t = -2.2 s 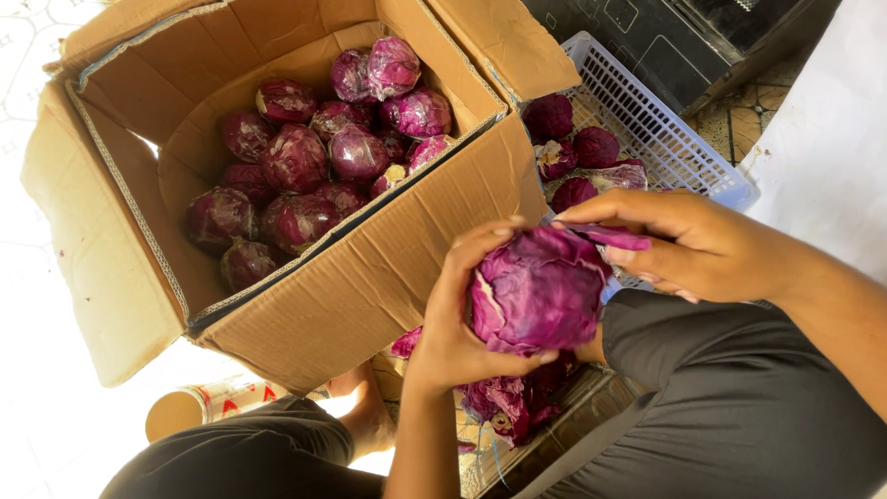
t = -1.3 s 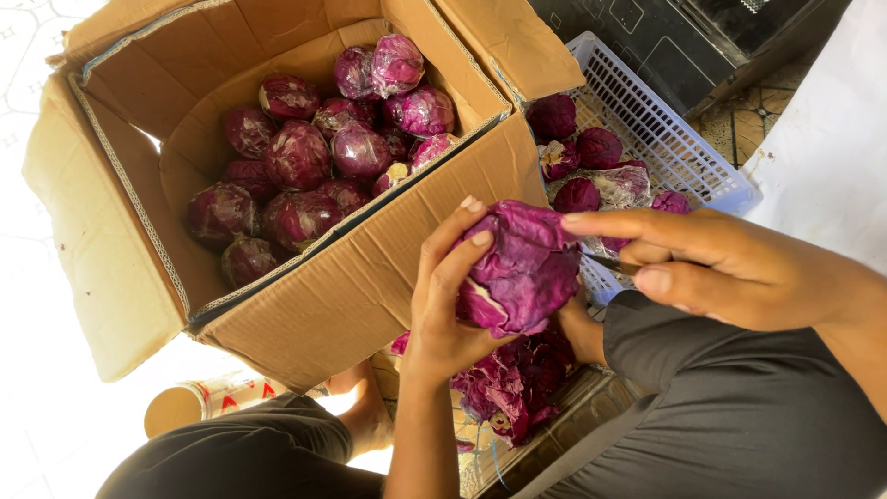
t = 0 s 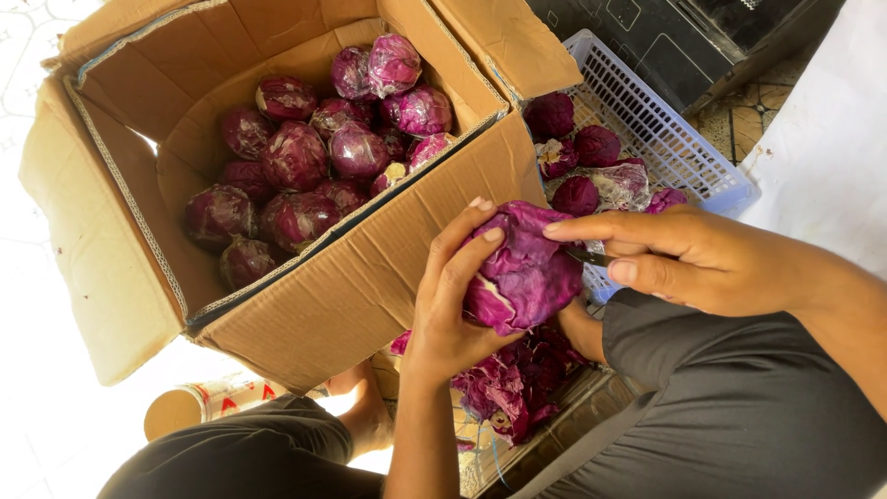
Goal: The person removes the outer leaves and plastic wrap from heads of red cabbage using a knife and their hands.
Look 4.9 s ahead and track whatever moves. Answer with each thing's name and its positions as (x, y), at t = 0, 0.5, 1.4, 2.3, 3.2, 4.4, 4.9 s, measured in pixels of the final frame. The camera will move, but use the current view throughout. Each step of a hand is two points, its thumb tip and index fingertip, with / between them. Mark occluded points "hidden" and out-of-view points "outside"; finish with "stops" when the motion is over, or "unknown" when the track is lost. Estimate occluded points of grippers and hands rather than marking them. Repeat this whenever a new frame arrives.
trimmed red cabbage: (523, 268) (538, 273) (544, 285) (545, 295) (557, 322) (563, 305) (571, 292)
small black-handled knife: (596, 258) (608, 258) (677, 262) (607, 259) (620, 277) hidden hidden
crumpled purple cabbage leaf piece: hidden hidden (555, 222) (566, 244) (576, 273) (572, 249) (574, 209)
left hand: (539, 316)/(496, 235) (556, 315)/(523, 240) (552, 354)/(514, 242) (556, 355)/(528, 249) (539, 386)/(530, 259) (561, 367)/(534, 259) (572, 354)/(554, 260)
right hand: (618, 272)/(550, 229) (625, 273)/(559, 229) (627, 234)/(568, 212) (610, 274)/(556, 227) (621, 289)/(555, 251) (588, 265)/(548, 226) (585, 227)/(625, 265)

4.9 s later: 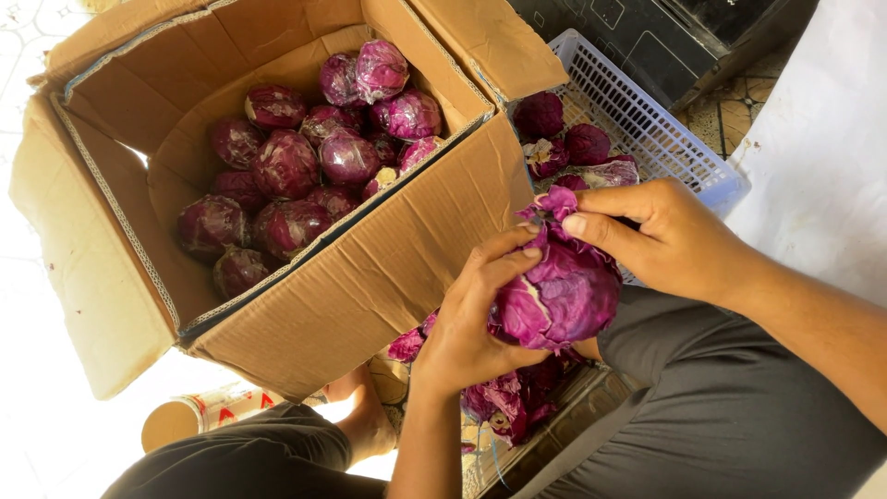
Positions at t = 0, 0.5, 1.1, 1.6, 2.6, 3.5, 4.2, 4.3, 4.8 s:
trimmed red cabbage: (554, 288) (513, 274) (461, 220) (479, 216) (502, 229) (490, 226) (467, 232) stops
small black-handled knife: hidden hidden (541, 289) (542, 277) (601, 241) (573, 232) (552, 247) (550, 250) (552, 239)
crumpled purple cabbage leaf piece: (556, 205) (562, 184) hidden hidden hidden hidden hidden hidden hidden
left hand: (558, 350)/(536, 257) (532, 343)/(451, 234) (440, 250)/(451, 204) (451, 258)/(444, 207) (489, 263)/(469, 221) (463, 256)/(468, 208) (506, 279)/(425, 227) (507, 279)/(424, 227) (514, 281)/(420, 231)
right hand: (568, 222)/(608, 259) (577, 205)/(542, 192) (540, 299)/(554, 309) (551, 285)/(533, 277) (582, 209)/(549, 181) (578, 249)/(537, 174) (569, 264)/(523, 195) (566, 266)/(523, 194) (563, 253)/(526, 194)

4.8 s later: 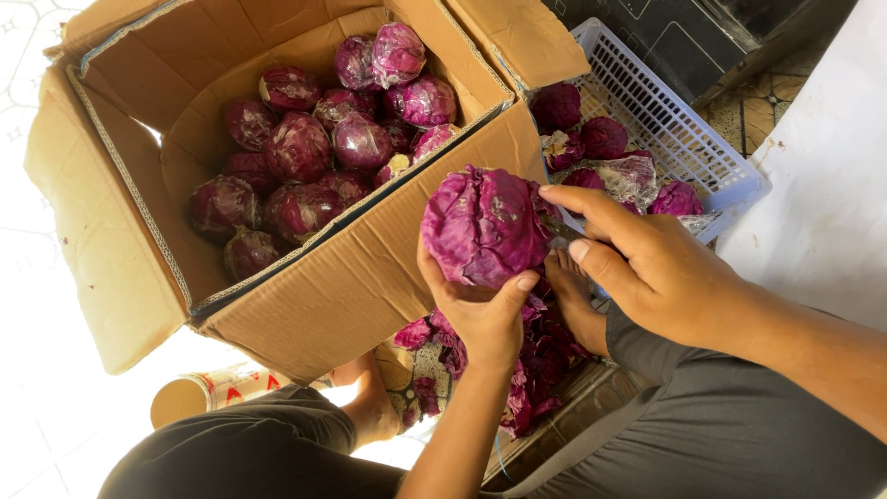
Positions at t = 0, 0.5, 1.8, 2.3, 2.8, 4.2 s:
trimmed red cabbage: (485, 227) (491, 231) (495, 217) (501, 210) (537, 218) (658, 140)
small black-handled knife: (568, 234) (567, 231) (577, 319) (566, 370) hidden hidden
left hand: (529, 275)/(434, 221) (535, 284)/(440, 226) (450, 234)/(476, 200) (462, 231)/(482, 205) (512, 231)/(514, 215) (669, 211)/(655, 200)
right hand: (579, 249)/(544, 188) (575, 244)/(543, 182) (590, 324)/(531, 281) (592, 379)/(577, 368) (626, 391)/(575, 376) (616, 440)/(620, 441)

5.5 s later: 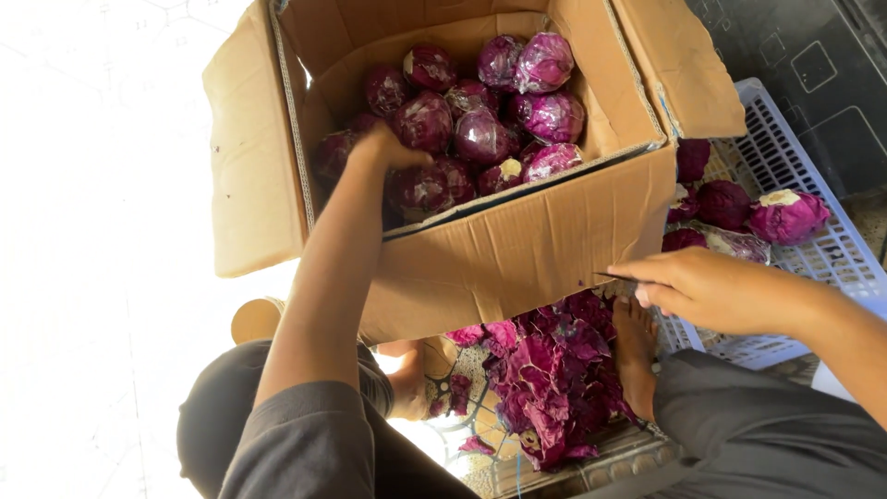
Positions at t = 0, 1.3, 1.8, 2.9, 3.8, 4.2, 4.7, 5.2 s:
small black-handled knife: (628, 281) (729, 346) (739, 341) (706, 401) stops
red cabbage with dark wrinkled leaves: (431, 189) (599, 204) (578, 248) (617, 256) (665, 291) (680, 317) (670, 290) (648, 275)
clear plastic wrap: (431, 189) (601, 202) (581, 247) (619, 254) (685, 288) (702, 303) (675, 289) (653, 300)
left hand: (433, 167)/(379, 127) (515, 202)/(601, 158) (504, 225)/(578, 200) (551, 236)/(607, 222) (640, 323)/(649, 229) (634, 341)/(676, 253) (624, 288)/(652, 230) (609, 262)/(621, 220)
right hand: (641, 293)/(607, 270) (687, 301)/(690, 315) (678, 304)/(678, 298) (657, 303)/(644, 306) (751, 278)/(750, 280) (792, 258)/(806, 264) (725, 310)/(729, 284) (712, 334)/(711, 341)

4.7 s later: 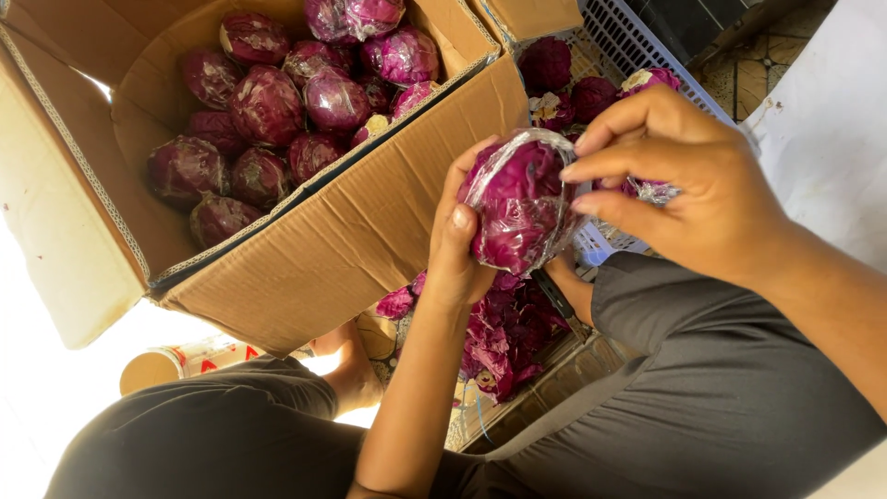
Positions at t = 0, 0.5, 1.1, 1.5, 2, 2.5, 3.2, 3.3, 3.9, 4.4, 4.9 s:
red cabbage with dark wrinkled leaves: (521, 200) (503, 191) (493, 180) (466, 168) (506, 183) (511, 194) (512, 200) (511, 205) (533, 246) (525, 213) (535, 207)
clear plastic wrap: (524, 197) (515, 214) (522, 232) (499, 216) (536, 212) (541, 216) (545, 229) (564, 186) (575, 181) (520, 227) (481, 174)
left hand: (470, 213)/(498, 144) (458, 190)/(470, 142) (437, 173)/(481, 146) (397, 174)/(462, 131) (444, 180)/(498, 147) (436, 174)/(516, 152) (440, 176)/(516, 151) (436, 176)/(518, 156) (453, 179)/(548, 180) (443, 184)/(500, 159) (468, 213)/(477, 175)
right hand: (576, 202)/(568, 175) (572, 230)/(572, 238) (564, 317)/(546, 319) (584, 250)/(594, 268) (557, 207)/(554, 199) (559, 220)/(552, 214) (580, 183)/(575, 189) (624, 132)/(613, 146) (618, 100)/(611, 101) (603, 116)/(585, 111) (549, 206)/(525, 157)

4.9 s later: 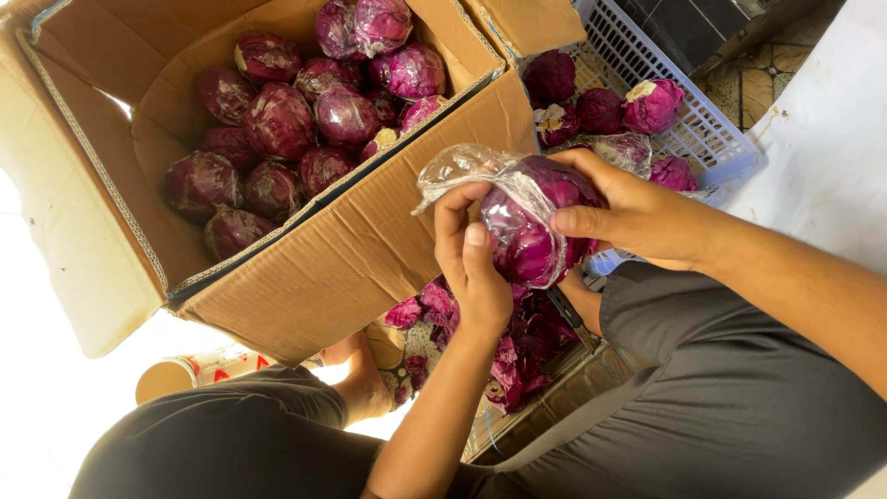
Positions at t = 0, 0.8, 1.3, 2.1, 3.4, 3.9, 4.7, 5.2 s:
red cabbage with dark wrinkled leaves: (541, 219) (556, 194) (614, 128) (676, 74) (579, 137) (502, 185) (508, 178) (501, 193)
clear plastic wrap: (488, 187) (485, 200) (452, 207) (595, 182) (612, 218) stops
left hand: (475, 225)/(483, 189) (443, 205)/(450, 201) (365, 184)/(383, 197) (612, 199)/(606, 199) (602, 220)/(510, 109) (490, 205)/(488, 143) (441, 188)/(509, 162) (466, 224)/(497, 165)
right hand: (554, 218)/(531, 170) (564, 174)/(543, 150) (668, 67)/(597, 80) (779, 23)/(675, 11) (581, 133)/(587, 82) (593, 132)/(554, 130) (597, 146)/(567, 138) (587, 156)/(564, 152)

